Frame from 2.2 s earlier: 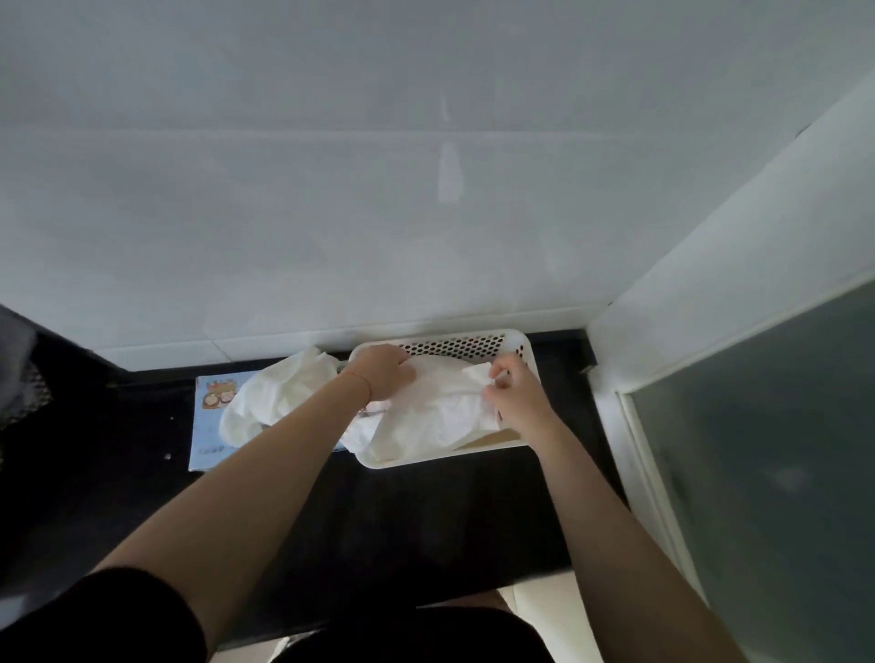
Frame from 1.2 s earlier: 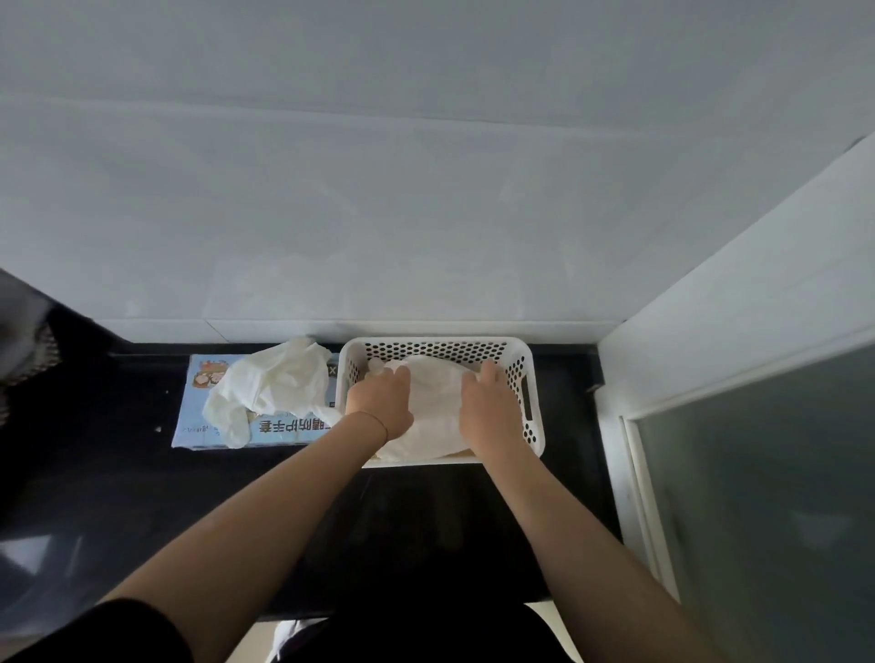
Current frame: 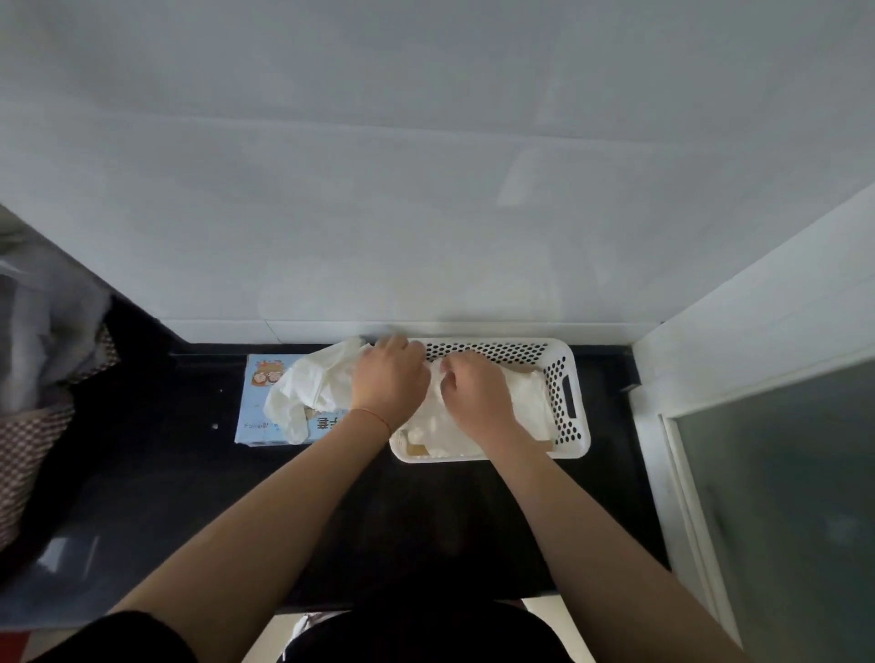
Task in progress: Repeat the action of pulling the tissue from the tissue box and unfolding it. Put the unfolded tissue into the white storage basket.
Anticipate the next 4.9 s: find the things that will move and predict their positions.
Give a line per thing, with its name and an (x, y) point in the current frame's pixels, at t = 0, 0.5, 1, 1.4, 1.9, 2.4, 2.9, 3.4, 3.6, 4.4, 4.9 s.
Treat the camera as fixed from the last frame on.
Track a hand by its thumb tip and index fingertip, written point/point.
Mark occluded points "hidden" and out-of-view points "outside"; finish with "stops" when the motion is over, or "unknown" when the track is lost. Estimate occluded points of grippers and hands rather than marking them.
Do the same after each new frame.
white disposable glove: hidden (325, 374) (289, 337) (258, 344) (275, 384) (295, 351) (319, 371) (302, 379) (283, 395) (302, 377) (361, 370)
left hand: (417, 361)/(414, 370) (293, 351)/(294, 358) (252, 278)/(255, 285) (248, 276)/(253, 285) (282, 338)/(276, 349) (276, 302)/(264, 312) (303, 355)/(323, 329) (302, 345)/(287, 345) (301, 342)/(283, 345) (306, 353)/(300, 342) (332, 371)/(320, 379)
right hand: (452, 372)/(445, 374) (363, 385)/(363, 393) (357, 385)/(355, 377) (278, 329)/(301, 300) (322, 305)/(327, 303) (322, 369)/(332, 366) (328, 356)/(327, 348) (321, 342)/(338, 357) (299, 363)/(330, 335) (344, 329)/(374, 360) (381, 331)/(398, 350)

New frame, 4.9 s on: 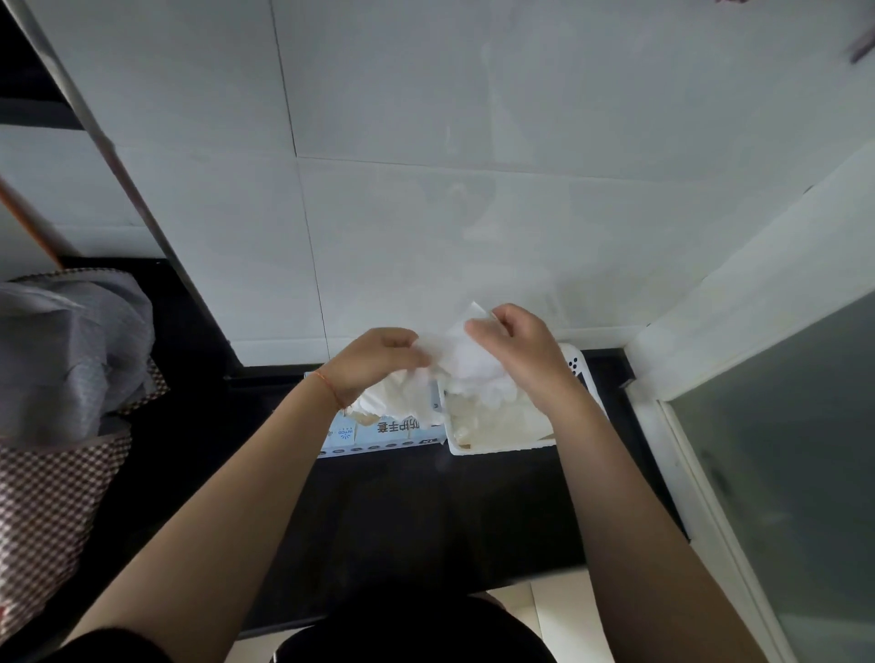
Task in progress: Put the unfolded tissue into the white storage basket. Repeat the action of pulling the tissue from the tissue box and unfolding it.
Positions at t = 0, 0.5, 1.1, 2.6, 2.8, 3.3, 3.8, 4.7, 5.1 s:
white disposable glove: (462, 355) (491, 403) (522, 402) (509, 414) stops
white disposable glove: hidden hidden hidden hidden hidden (396, 372) (428, 365) (476, 358) (440, 365)
left hand: (432, 361)/(417, 371) (474, 369)/(471, 373) (491, 372)/(494, 372) (476, 376)/(481, 370) (414, 385)/(408, 357) (364, 352)/(362, 354) (432, 346)/(430, 346) (398, 337)/(419, 308) (451, 346)/(449, 342)
right hand: (474, 325)/(489, 337) (532, 388)/(532, 394) (551, 381)/(549, 388) (501, 372)/(497, 371) (436, 386)/(444, 391) (432, 366)/(432, 380) (453, 297)/(451, 319) (459, 347)/(463, 329) (469, 343)/(466, 313)

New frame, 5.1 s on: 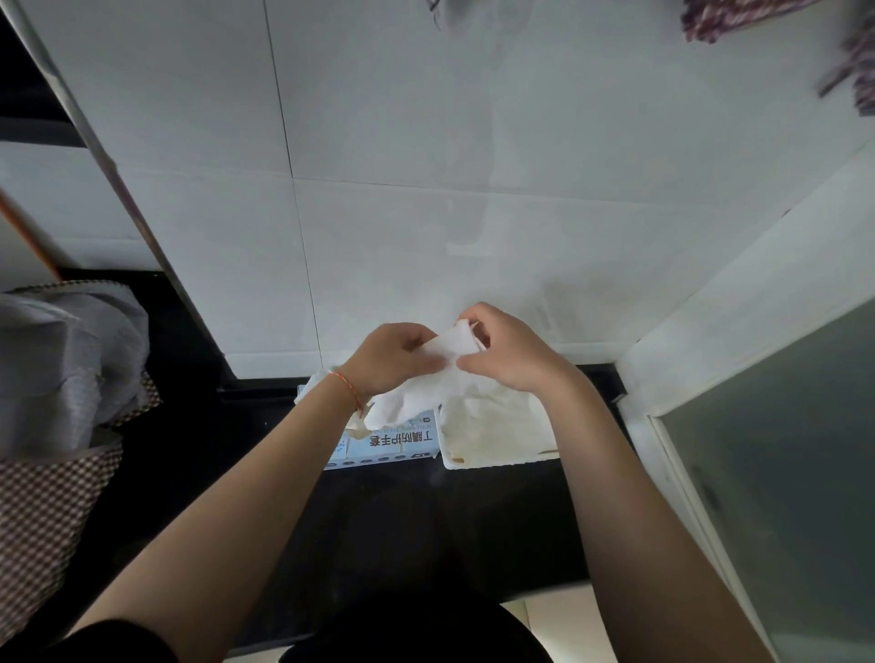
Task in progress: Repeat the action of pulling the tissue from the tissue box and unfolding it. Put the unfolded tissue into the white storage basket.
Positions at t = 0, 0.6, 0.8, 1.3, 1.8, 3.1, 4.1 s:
white disposable glove: (431, 379) (455, 382) (449, 395) (488, 419) (516, 410) (510, 412) (490, 426)
white disposable glove: hidden (332, 390) (332, 390) (332, 390) (332, 390) (332, 390) (385, 384)
left hand: (441, 360)/(439, 356) (444, 393)/(421, 406) (434, 373)/(416, 388) (462, 387)/(460, 389) (472, 384)/(472, 392) (485, 396)/(479, 382) (357, 355)/(361, 345)
right hand: (459, 357)/(456, 328) (479, 327)/(481, 343) (477, 344)/(478, 356) (527, 389)/(522, 394) (552, 397)/(546, 385) (510, 389)/(512, 377) (411, 347)/(380, 370)

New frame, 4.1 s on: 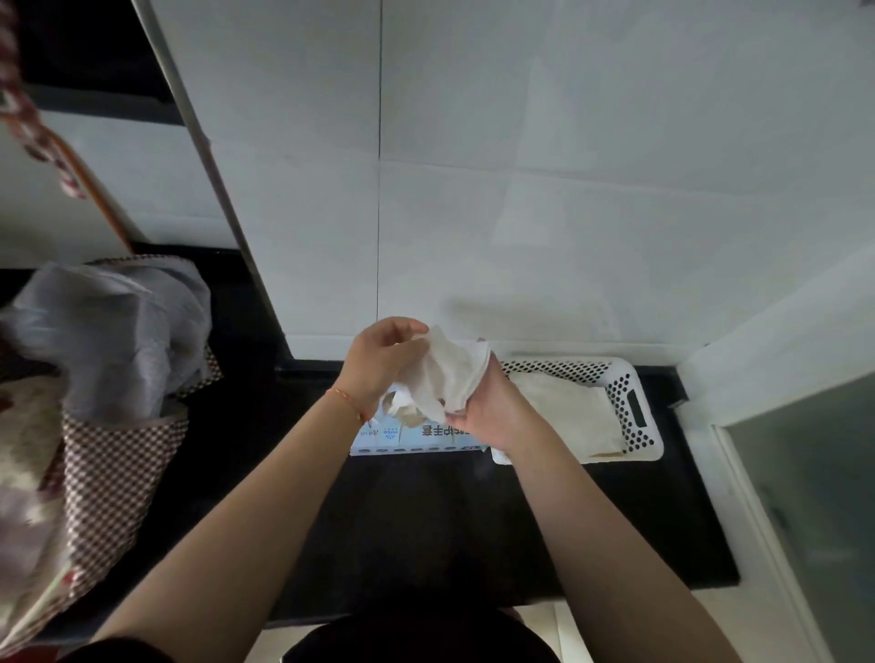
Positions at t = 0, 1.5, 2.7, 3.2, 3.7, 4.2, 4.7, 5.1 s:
white disposable glove: (440, 375) (510, 386) (568, 417) (573, 414) (571, 416) (563, 420) stops
left hand: (421, 345)/(427, 335) (490, 390)/(478, 398) (547, 412)/(546, 392) (530, 404)/(541, 383) (553, 447)/(547, 390) (454, 391)/(446, 373) (405, 433)/(387, 359) (407, 434)/(382, 359)
right hand: (474, 340)/(438, 360) (551, 341)/(546, 356) (605, 405)/(601, 389) (608, 408)/(607, 377) (591, 417)/(595, 394) (500, 377)/(498, 379) (390, 406)/(386, 408) (410, 399)/(414, 402)

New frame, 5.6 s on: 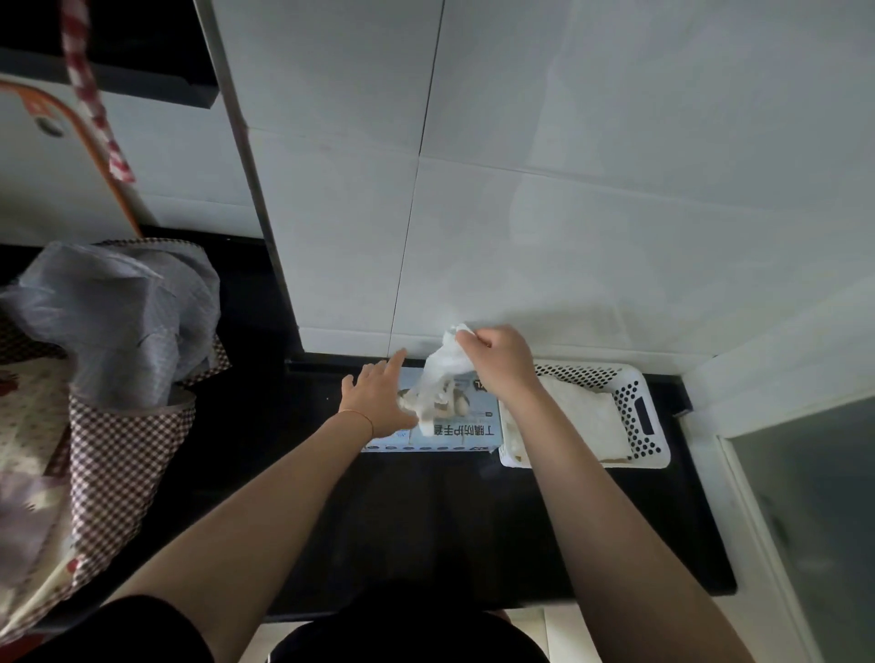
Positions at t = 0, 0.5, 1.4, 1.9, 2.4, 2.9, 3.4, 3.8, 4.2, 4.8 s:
white disposable glove: (440, 373) (464, 415) (531, 414) (598, 409) (624, 411) (624, 412) (593, 429) stops
white disposable glove: hidden hidden hidden hidden (466, 398) (466, 398) (444, 404) (442, 377) (453, 361) (454, 373)
left hand: (417, 416)/(401, 352) (455, 360)/(453, 358) (492, 384)/(475, 396) (537, 383)/(529, 371) (539, 381)/(540, 366) (563, 403)/(545, 395) (447, 427)/(421, 367) (439, 421)/(412, 365) (438, 366)/(435, 371) (440, 343)/(438, 347)
right hand: (462, 330)/(486, 357) (474, 326)/(478, 352) (568, 382)/(573, 371) (604, 424)/(584, 410) (621, 422)/(603, 408) (607, 406)/(595, 393) (450, 409)/(444, 403) (457, 358)/(432, 341) (486, 334)/(463, 316) (469, 361)/(473, 349)

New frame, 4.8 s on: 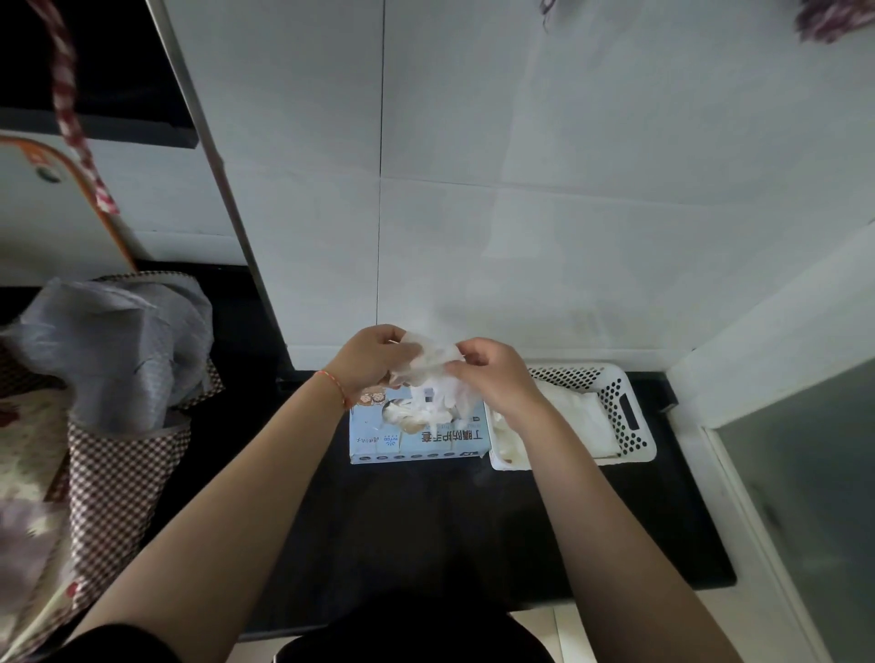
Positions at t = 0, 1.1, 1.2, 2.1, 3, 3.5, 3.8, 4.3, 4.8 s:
white disposable glove: (432, 376) (413, 380) (417, 385) (485, 384) (557, 417) (573, 421) (567, 418) (557, 417) (557, 417)
left hand: (418, 350)/(417, 353) (435, 341)/(421, 360) (441, 342)/(424, 363) (450, 387)/(443, 404) (518, 378)/(527, 375) (557, 427)/(540, 395) (545, 401)/(534, 388) (421, 431)/(393, 377) (418, 428)/(386, 374)
right hand: (446, 365)/(450, 352) (427, 367)/(441, 342) (415, 384)/(434, 345) (522, 340)/(515, 344) (604, 417)/(582, 394) (612, 419)/(594, 399) (594, 396)/(587, 394) (437, 417)/(426, 411) (437, 409)/(433, 401)

